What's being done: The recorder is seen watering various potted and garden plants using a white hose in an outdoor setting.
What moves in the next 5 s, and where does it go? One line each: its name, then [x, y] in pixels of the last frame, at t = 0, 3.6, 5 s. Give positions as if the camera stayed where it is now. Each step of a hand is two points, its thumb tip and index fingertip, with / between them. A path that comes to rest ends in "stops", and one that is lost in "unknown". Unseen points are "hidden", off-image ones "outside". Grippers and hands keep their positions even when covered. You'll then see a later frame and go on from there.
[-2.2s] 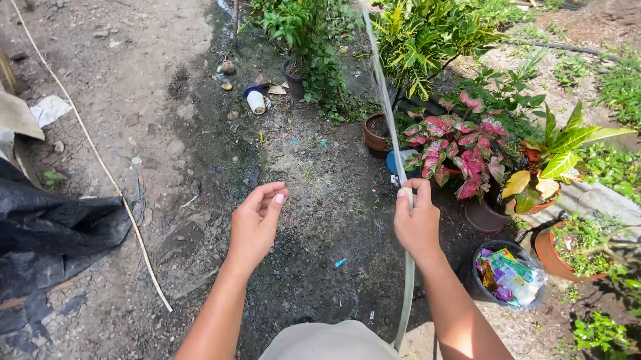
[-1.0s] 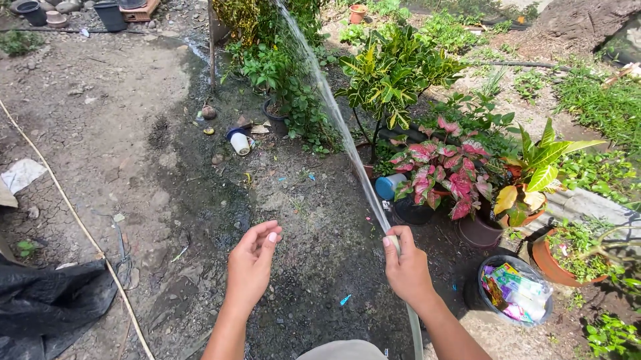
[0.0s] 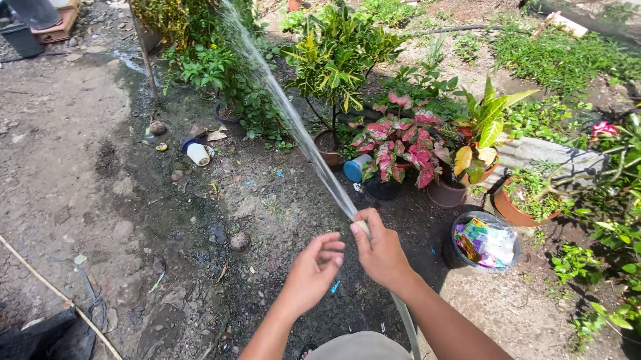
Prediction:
white garden hose: [406, 318] outside outside
left hand: [340, 259]/[339, 237] [456, 199]/[440, 203] unknown
right hand: [355, 227]/[358, 221] outside outside

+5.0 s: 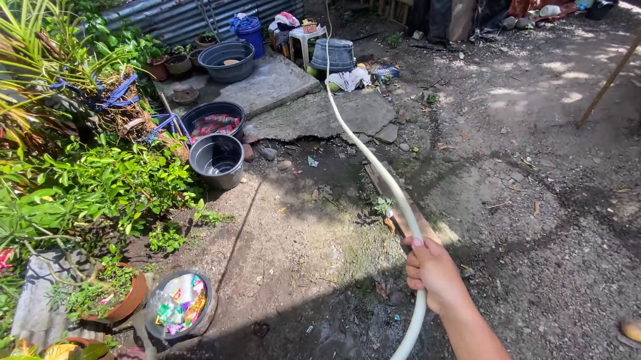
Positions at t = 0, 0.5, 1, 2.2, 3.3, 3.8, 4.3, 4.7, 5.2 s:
white garden hose: [406, 212] [375, 233] [331, 242] outside outside outside outside outside outside
right hand: [412, 242]/[403, 247] [380, 267]/[378, 271] [327, 273]/[328, 281] outside outside outside outside outside outside

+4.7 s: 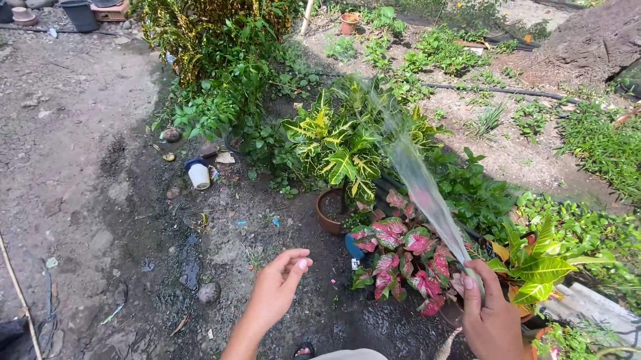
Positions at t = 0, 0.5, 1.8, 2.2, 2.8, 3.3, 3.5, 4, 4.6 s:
white garden hose: [475, 281] [464, 281] [499, 290] [506, 293] [512, 293] [510, 294] [511, 293] [510, 295] [507, 288]
left hand: [303, 263]/[307, 253] [309, 260]/[313, 250] [318, 259]/[321, 251] stops
right hand: [466, 282]/[471, 264] [458, 281]/[461, 265] [491, 288]/[498, 271] [498, 291]/[504, 274] [505, 290]/[510, 276] [502, 291]/[508, 275] [502, 292]/[509, 275] [501, 293]/[508, 277] [499, 283]/[506, 269]

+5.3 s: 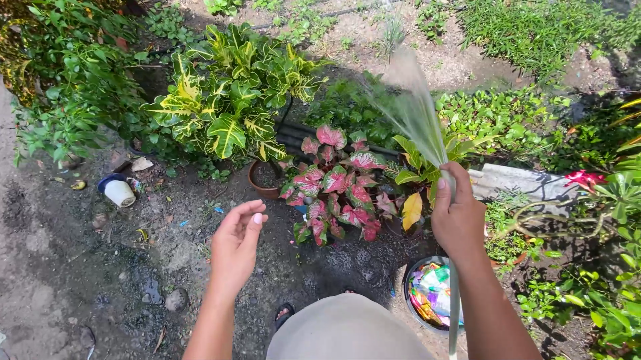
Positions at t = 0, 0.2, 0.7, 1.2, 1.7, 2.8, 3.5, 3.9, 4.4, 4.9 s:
white garden hose: [454, 295] [453, 305] [402, 293] [356, 213] [370, 224] [375, 205] [381, 324] [386, 189] [374, 200] [370, 204]
left hand: [260, 217]/[261, 204] [271, 217]/[272, 203] [253, 204]/[257, 193] [222, 187]/[230, 178] [231, 193]/[239, 182] [236, 194]/[244, 184] [241, 179]/[248, 169] [252, 168]/[257, 161] [271, 173]/[265, 187] [283, 184]/[280, 188]
right hand: [441, 182]/[444, 167] [434, 191]/[437, 177] [391, 203]/[398, 189] [350, 210]/[361, 197] [363, 222]/[372, 210] [368, 202]/[376, 190] [370, 201]/[378, 188] [379, 187]/[386, 174] [368, 196]/[374, 184] [363, 203]/[369, 190]

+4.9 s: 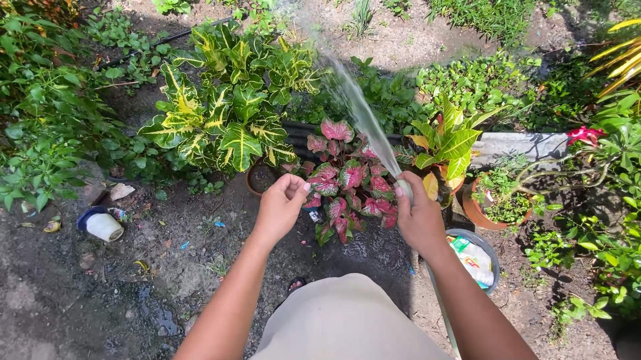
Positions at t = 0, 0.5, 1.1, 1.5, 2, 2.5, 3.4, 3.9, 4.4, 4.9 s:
white garden hose: [405, 191] [405, 189] [413, 190] [414, 191] [417, 192] [416, 194] [420, 193] [417, 191] [417, 190] [430, 194]
right hand: [398, 191]/[401, 177] [397, 189]/[400, 174] [405, 188]/[410, 175] [407, 190]/[411, 177] [409, 191]/[414, 177] [408, 192]/[413, 178] [411, 191]/[416, 177] [408, 190]/[413, 174] [409, 189]/[414, 172] [423, 193]/[429, 179]

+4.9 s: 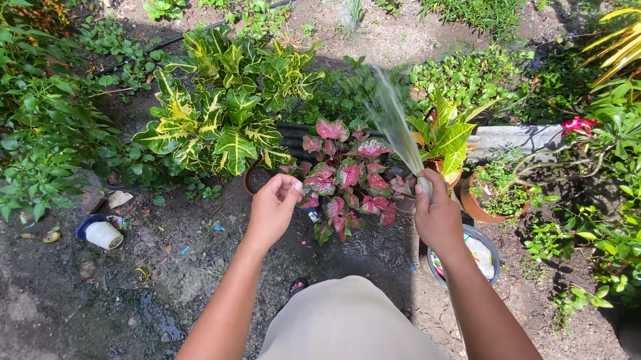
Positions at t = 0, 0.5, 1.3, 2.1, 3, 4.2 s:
white garden hose: [425, 188] [424, 190] [428, 191] [431, 188] [448, 189] [448, 185]
right hand: [417, 188]/[423, 174] [419, 191]/[423, 178] [421, 192]/[427, 179] [424, 187]/[429, 174] [442, 189]/[448, 177] [442, 185]/[448, 173]

